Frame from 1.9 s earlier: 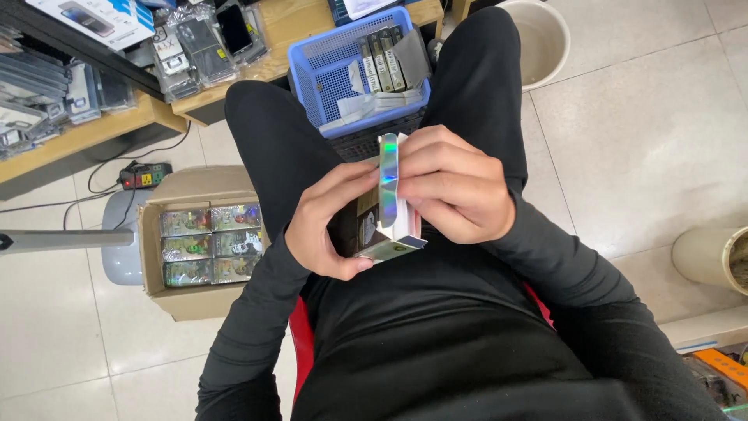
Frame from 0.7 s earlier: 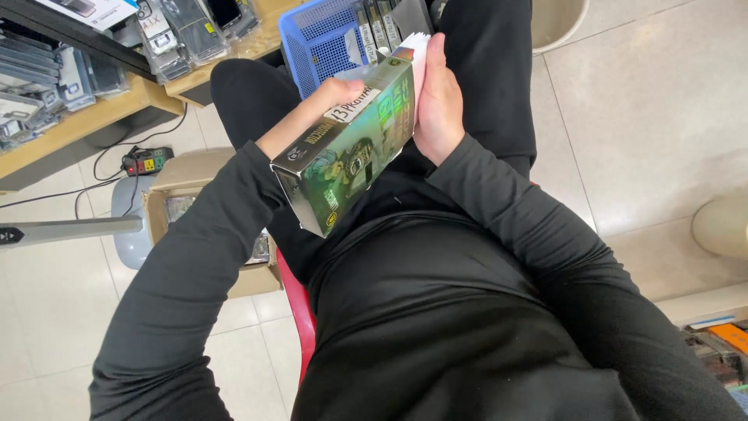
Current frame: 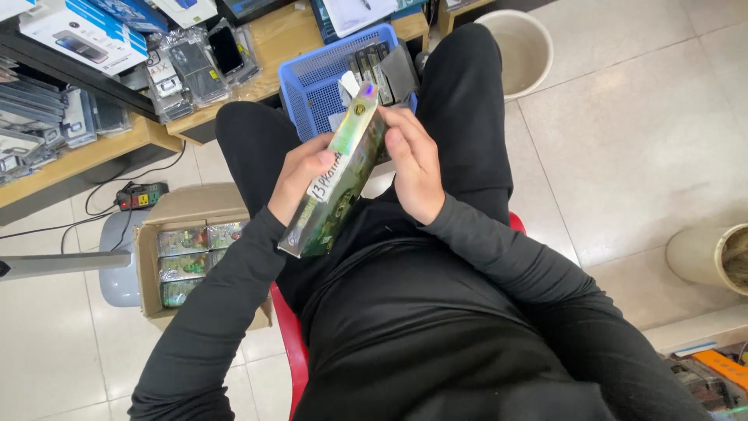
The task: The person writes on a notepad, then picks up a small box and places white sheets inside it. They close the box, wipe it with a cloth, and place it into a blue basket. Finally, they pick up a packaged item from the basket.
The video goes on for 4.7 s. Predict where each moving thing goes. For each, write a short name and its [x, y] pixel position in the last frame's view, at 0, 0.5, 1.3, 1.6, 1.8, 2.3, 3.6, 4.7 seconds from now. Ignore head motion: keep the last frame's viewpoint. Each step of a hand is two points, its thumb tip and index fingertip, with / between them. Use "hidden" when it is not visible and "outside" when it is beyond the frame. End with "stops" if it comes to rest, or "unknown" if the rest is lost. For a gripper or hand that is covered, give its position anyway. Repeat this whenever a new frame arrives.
green holographic small box: [335, 175] [328, 222] [350, 192] [374, 201] [391, 212] [358, 248] [334, 270] [335, 265]
left hand: [331, 153]/[357, 139] [326, 213]/[357, 179] [369, 154]/[363, 169] [383, 158]/[382, 173] [394, 195]/[385, 174] [374, 288]/[356, 212] [363, 302]/[361, 236] [347, 316]/[357, 215]
right hand: [396, 128]/[370, 114] [373, 160]/[366, 164] [401, 129]/[357, 136] [400, 121]/[373, 132] [431, 116]/[392, 145] [378, 283]/[354, 215] [337, 260]/[341, 261] [343, 252]/[346, 266]

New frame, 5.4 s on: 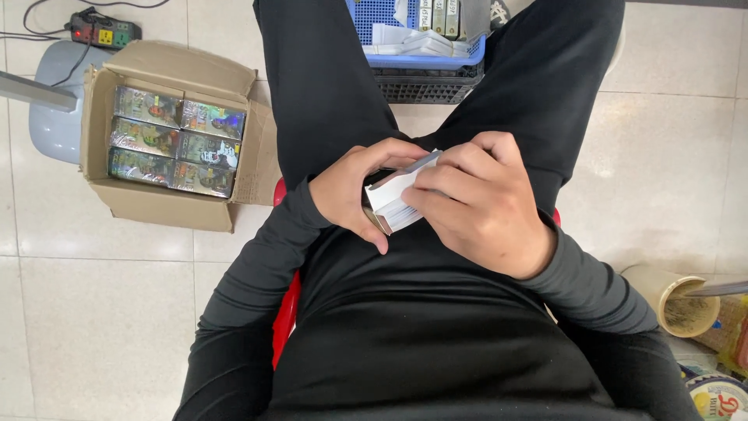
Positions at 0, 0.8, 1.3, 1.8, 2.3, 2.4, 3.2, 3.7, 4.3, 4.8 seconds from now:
green holographic small box: [395, 199] [399, 202] [346, 135] [363, 145] [380, 167] [378, 167] [380, 166] [364, 155] [376, 160] [374, 166]
stack of white sheets: [402, 214] hidden hidden hidden hidden hidden hidden [364, 140] hidden hidden
single white sheet: hidden [457, 217] [528, 100] [470, 33] [461, 72] [455, 70] [404, 100] [366, 135] hidden hidden
left hand: [384, 255]/[424, 151] [381, 258]/[430, 160] [343, 119]/[347, 77] [367, 120]/[362, 104] [391, 169]/[367, 154] [393, 168]/[362, 155] [375, 172]/[343, 159] [372, 160]/[331, 129] [371, 161]/[348, 155] [356, 149]/[366, 141]
right hand: [418, 176]/[413, 196] [533, 202]/[510, 216] [615, 22]/[603, 25] [552, 16]/[550, 5] [546, 12]/outside [525, 16]/[534, 13] [459, 55]/[429, 53] [376, 159]/[370, 142] [403, 139]/[404, 125] [405, 138]/[404, 120]

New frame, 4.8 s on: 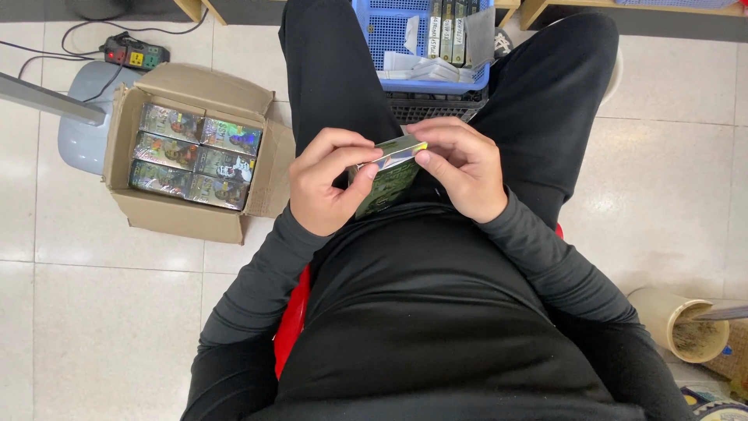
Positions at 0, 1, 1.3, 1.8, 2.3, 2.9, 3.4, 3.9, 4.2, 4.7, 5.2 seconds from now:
green holographic small box: [388, 175] [386, 177] [385, 176] [384, 175] [387, 174] [387, 185] [391, 185] [396, 172] [374, 160] [400, 52] [313, 56]
left hand: [373, 159]/[382, 152] [373, 168]/[383, 155] [374, 165]/[384, 151] [379, 166]/[384, 149] [381, 174]/[385, 156] [382, 187]/[390, 175] [383, 190]/[392, 183] [383, 177]/[387, 174] [368, 128]/[367, 112] [399, 15]/outside [271, 36]/[331, 3]
right hand: [416, 152]/[416, 135] [405, 173]/[408, 172] [404, 178]/[410, 170] [402, 172]/[403, 167] [406, 177]/[408, 169] [416, 173]/[413, 164] [418, 180]/[411, 171] [411, 175]/[404, 162] [393, 144]/[396, 90] [403, 109]/[415, 113] [422, 90]/[410, 75]

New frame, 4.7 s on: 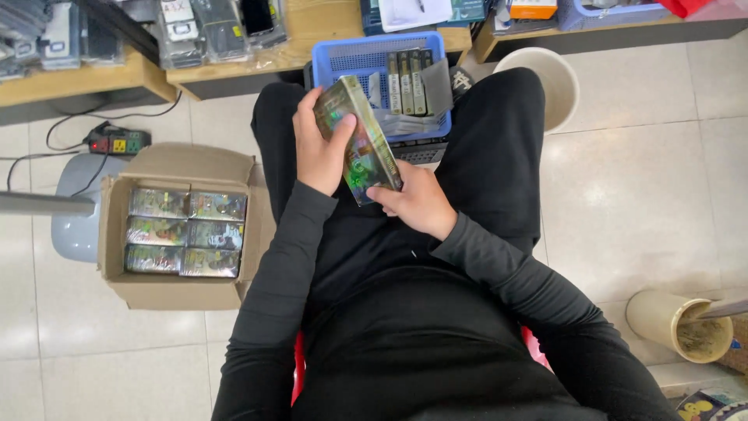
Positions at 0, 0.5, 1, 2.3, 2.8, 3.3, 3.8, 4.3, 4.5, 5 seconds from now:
green holographic small box: [358, 140] [279, 150] [258, 161] [307, 50] [368, 52] [397, 53] [370, 45] [401, 61] [408, 53] [403, 56]
grey cloth: [437, 88] [437, 88] [451, 81] [409, 60] [361, 61] [435, 28] [365, 53] [425, 45] [434, 14] [442, 37]
left hand: [350, 114]/[317, 89] [238, 140]/[289, 102] [214, 160]/[252, 104] [267, 10]/outside [337, 21]/[386, 26] [386, 18]/[402, 4] [362, 20]/[374, 13] [406, 60]/[404, 16] [398, 73]/[409, 32] [385, 73]/[402, 37]
right hand: [369, 189]/[382, 188] [385, 164]/[373, 150] [438, 109]/[446, 85] [432, 23]/[421, 29] [341, 117]/[344, 45] [462, 7]/[458, 11] [360, 88]/[352, 35] [454, 34]/[406, 15] [453, 7]/outside [468, 9]/[437, 16]

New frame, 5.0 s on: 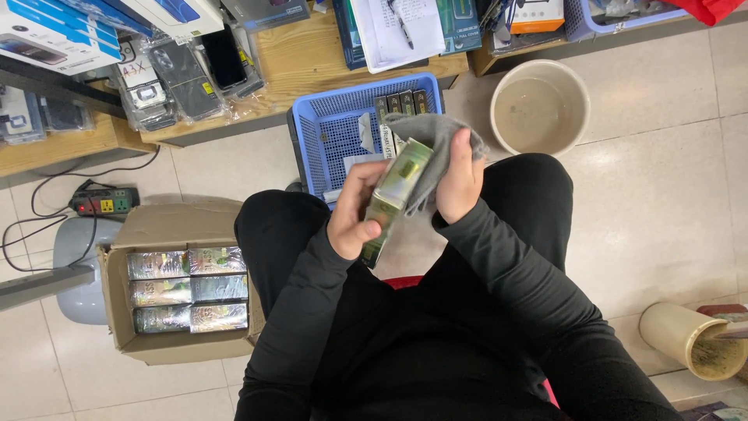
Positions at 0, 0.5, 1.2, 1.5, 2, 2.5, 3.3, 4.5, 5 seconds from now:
green holographic small box: [393, 196] [354, 172] [300, 166] [292, 164] [269, 152] [295, 150] [329, 169] [322, 159] [283, 151]
grey cloth: [435, 150] [359, 184] [372, 180] [377, 195] [373, 196] [361, 190] [371, 192] [373, 177] [372, 201]
left hand: [375, 228]/[390, 165] [323, 148]/[348, 129] [287, 193]/[264, 140] [293, 203]/[249, 166] [274, 175]/[222, 182] [270, 148]/[281, 128] [297, 148]/[317, 129] [289, 143]/[291, 130] [227, 147]/[270, 111]
right hand: [464, 138]/[428, 133] [347, 239]/[326, 179] [394, 173]/[374, 140] [402, 166]/[357, 155] [399, 167]/[364, 162] [386, 236]/[349, 183] [388, 231]/[361, 175] [371, 177]/[347, 172] [387, 173]/[380, 161]

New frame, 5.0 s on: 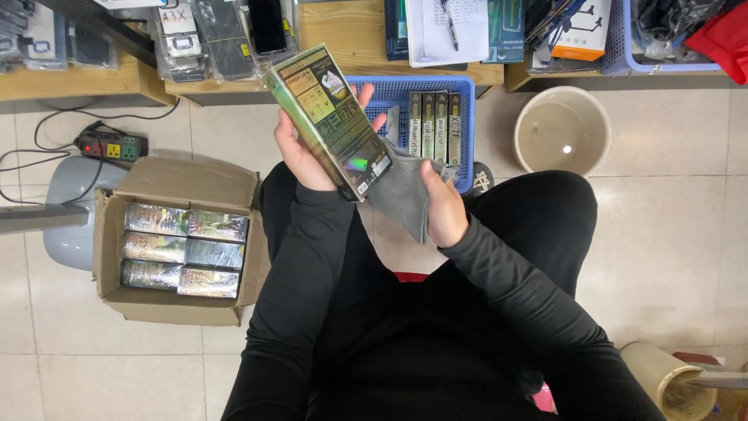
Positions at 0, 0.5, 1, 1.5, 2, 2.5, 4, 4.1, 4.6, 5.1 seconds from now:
green holographic small box: [331, 123] [411, 176] [391, 153] [359, 123] [376, 123] [424, 178] [442, 187] [438, 186] [435, 171] [265, 139]
grey cloth: [403, 189] [429, 127] [414, 141] [415, 175] [386, 184] [452, 131] [480, 135] [479, 136] [479, 126] [453, 166]
left hand: [282, 107]/[324, 81] [415, 144]/[402, 130] [394, 135]/[373, 101] [358, 122]/[314, 86] [324, 116]/[384, 96] [407, 157]/[425, 123] [434, 186]/[446, 141] [435, 181]/[446, 138] [420, 161]/[431, 127] [221, 135]/[224, 124]
right hand: [426, 164]/[418, 153] [437, 161]/[420, 113] [425, 176]/[409, 128] [433, 176]/[410, 136] [377, 242]/[358, 190] [419, 182]/[432, 119] [518, 164]/[465, 117] [514, 170]/[464, 116] [517, 128]/[493, 118] [481, 148]/[456, 123]

